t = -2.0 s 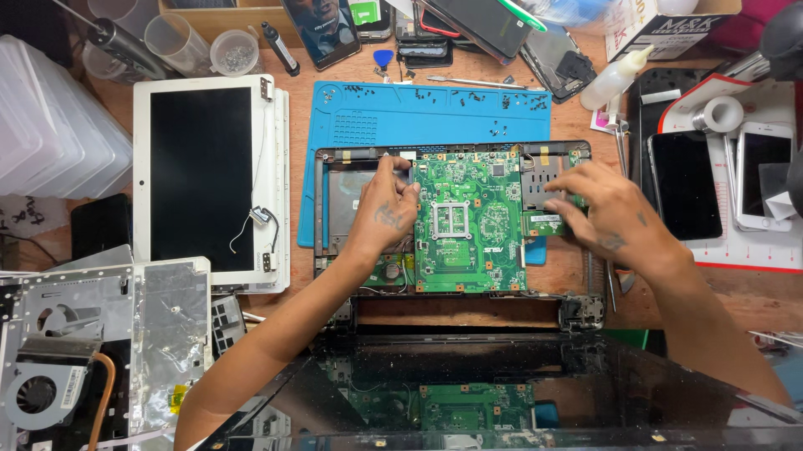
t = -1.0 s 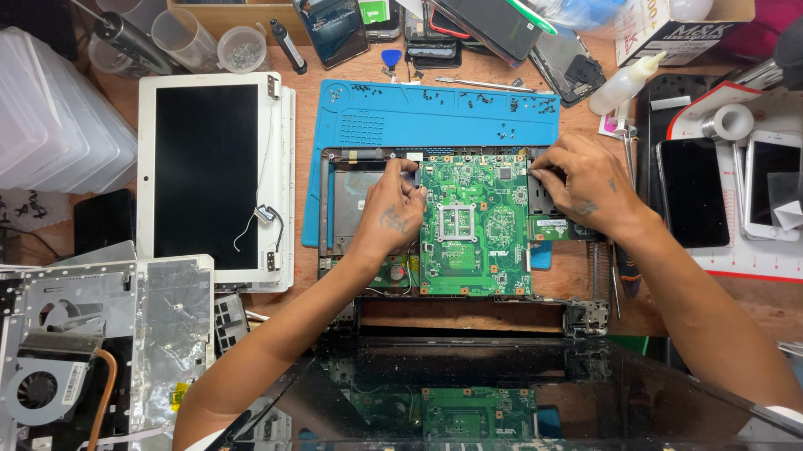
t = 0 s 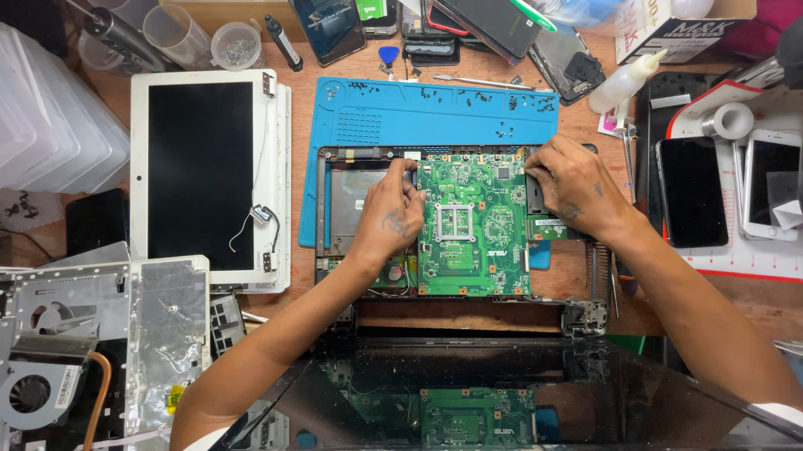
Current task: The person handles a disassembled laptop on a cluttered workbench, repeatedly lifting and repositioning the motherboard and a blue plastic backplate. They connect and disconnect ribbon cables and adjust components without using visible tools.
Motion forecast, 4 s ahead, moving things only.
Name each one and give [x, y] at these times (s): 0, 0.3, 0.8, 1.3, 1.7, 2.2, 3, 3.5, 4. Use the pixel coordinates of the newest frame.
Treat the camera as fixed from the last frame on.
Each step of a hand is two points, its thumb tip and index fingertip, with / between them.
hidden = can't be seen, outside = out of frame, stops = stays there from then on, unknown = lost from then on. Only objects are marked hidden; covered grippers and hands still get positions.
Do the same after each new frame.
left hand: [421, 194]/[415, 168] [421, 194]/[416, 168] [420, 195]/[415, 167] [421, 196]/[414, 169] [398, 200]/[407, 169] [367, 261]/[370, 252] [355, 275]/[358, 254] [296, 266]/[305, 260] [289, 290]/[282, 294]
right hand: [531, 171]/[532, 165] [534, 174]/[530, 165] [532, 177]/[531, 169] [530, 177]/[530, 169] [529, 183]/[529, 173] [484, 251]/[479, 227] [447, 307]/[430, 263] [455, 327]/[441, 285] [479, 333]/[463, 295]

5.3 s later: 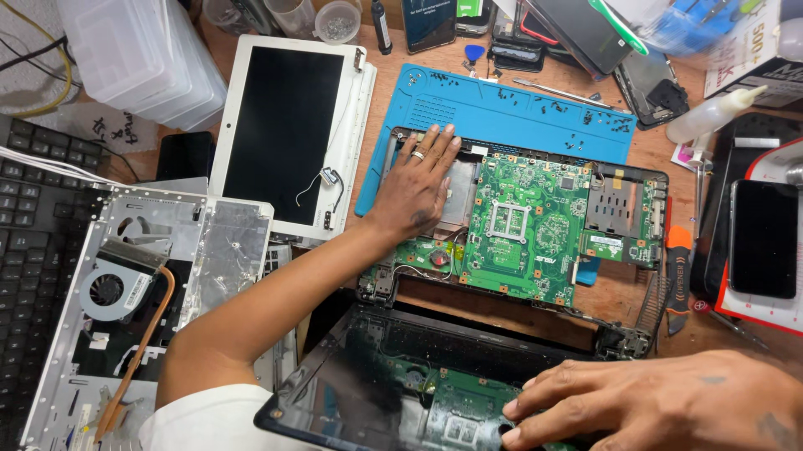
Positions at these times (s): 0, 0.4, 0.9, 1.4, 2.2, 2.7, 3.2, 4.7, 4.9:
left hand: [445, 181]/[455, 138] [439, 183]/[452, 138] [426, 174]/[443, 133] [428, 148]/[439, 137] [426, 108]/[432, 123] [238, 135]/[287, 107] [347, 226]/[364, 205] [358, 211]/[374, 193] [359, 211]/[376, 193]
right hand: outside outside outside [521, 374]/[488, 306] [513, 344]/[497, 299] [514, 338]/[498, 294] [539, 329]/[528, 285] [581, 331]/[586, 297] [579, 325]/[582, 297]

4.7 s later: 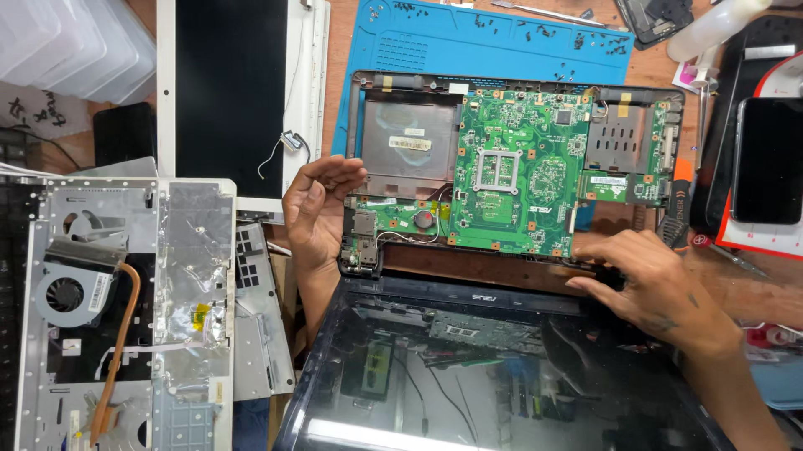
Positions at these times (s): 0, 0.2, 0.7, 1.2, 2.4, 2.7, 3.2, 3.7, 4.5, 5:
left hand: [321, 184]/[338, 160] [323, 184]/[341, 160] [310, 186]/[334, 163] [296, 194]/[334, 173] [305, 190]/[346, 173] [311, 188]/[346, 171] [318, 187]/[350, 166] [350, 194]/[353, 163] [363, 195]/[348, 162] [361, 194]/[348, 171]
right hand: [575, 286]/[580, 250] [573, 280]/[576, 251] [577, 279]/[583, 262] [567, 281]/[571, 258] [602, 280]/[608, 251] [720, 248]/[720, 239] [684, 246]/[705, 215] [691, 235]/[709, 217] [682, 233]/[697, 218] [682, 226]/[698, 214]

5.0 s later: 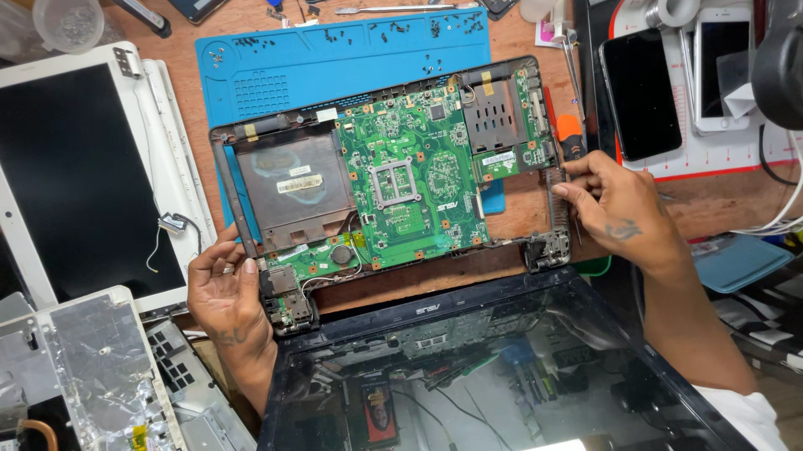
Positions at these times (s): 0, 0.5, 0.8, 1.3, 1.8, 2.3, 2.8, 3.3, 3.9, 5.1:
right hand: [559, 188]/[569, 172] [558, 190]/[567, 177] [557, 190]/[566, 174] [571, 231]/[561, 208] [556, 250]/[536, 231] [546, 256]/[541, 231] [549, 254]/[542, 230] [548, 257]/[543, 230] [584, 246]/[577, 226] [554, 258]/[573, 229]

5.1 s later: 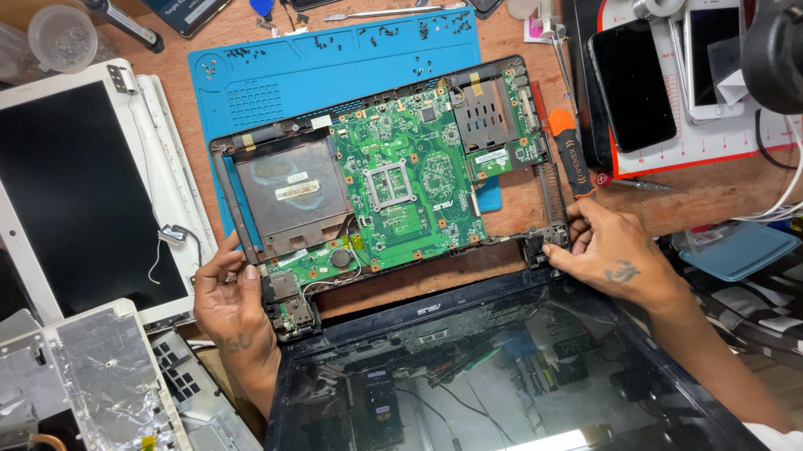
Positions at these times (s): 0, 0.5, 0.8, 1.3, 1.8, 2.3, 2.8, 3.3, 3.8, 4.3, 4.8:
left hand: [251, 269]/[236, 252] [250, 264]/[230, 239] [248, 267]/[232, 240] [236, 258]/[223, 229] [232, 261]/[217, 234] [232, 263]/[219, 235] [234, 264]/[225, 237] [256, 271]/[224, 242] [255, 278]/[225, 249] [187, 292]/[198, 251] [169, 320]/[191, 271]
right hand: [549, 252]/[568, 222] [598, 209]/[599, 189] [589, 183]/[591, 165] [511, 195]/[509, 173] [508, 266]/[511, 243] [494, 263]/[499, 247] [481, 255]/[485, 239] [395, 286]/[374, 250] [369, 289]/[338, 287] [373, 309]/[338, 300] [383, 268]/[372, 247]

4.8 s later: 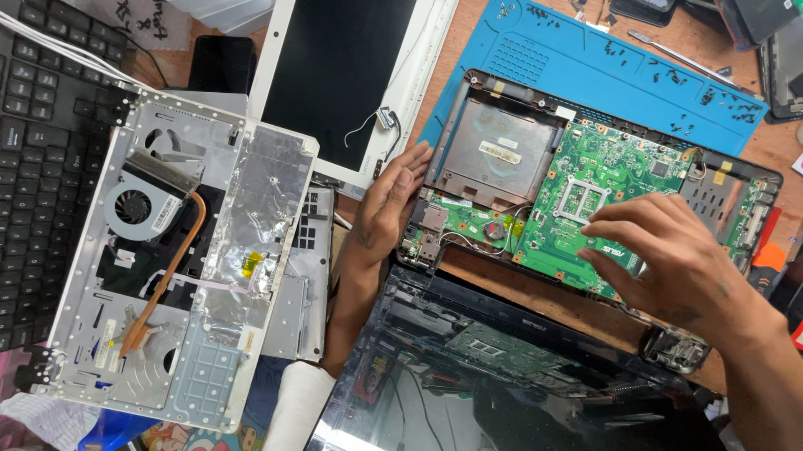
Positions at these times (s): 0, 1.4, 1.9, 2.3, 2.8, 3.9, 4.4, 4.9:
left hand: [402, 172]/[424, 148] [407, 202]/[411, 188] [401, 184]/[414, 170] [447, 150]/[457, 131] [459, 158]/[467, 137] [458, 176]/[470, 147] [454, 176]/[463, 138] [452, 175]/[463, 144]
right hand: [586, 262]/[593, 238] [582, 266]/[583, 241] [599, 271]/[603, 245] [701, 279]/[722, 248] outside [685, 284]/[700, 260] [665, 300]/[683, 266] [683, 296]/[688, 262]

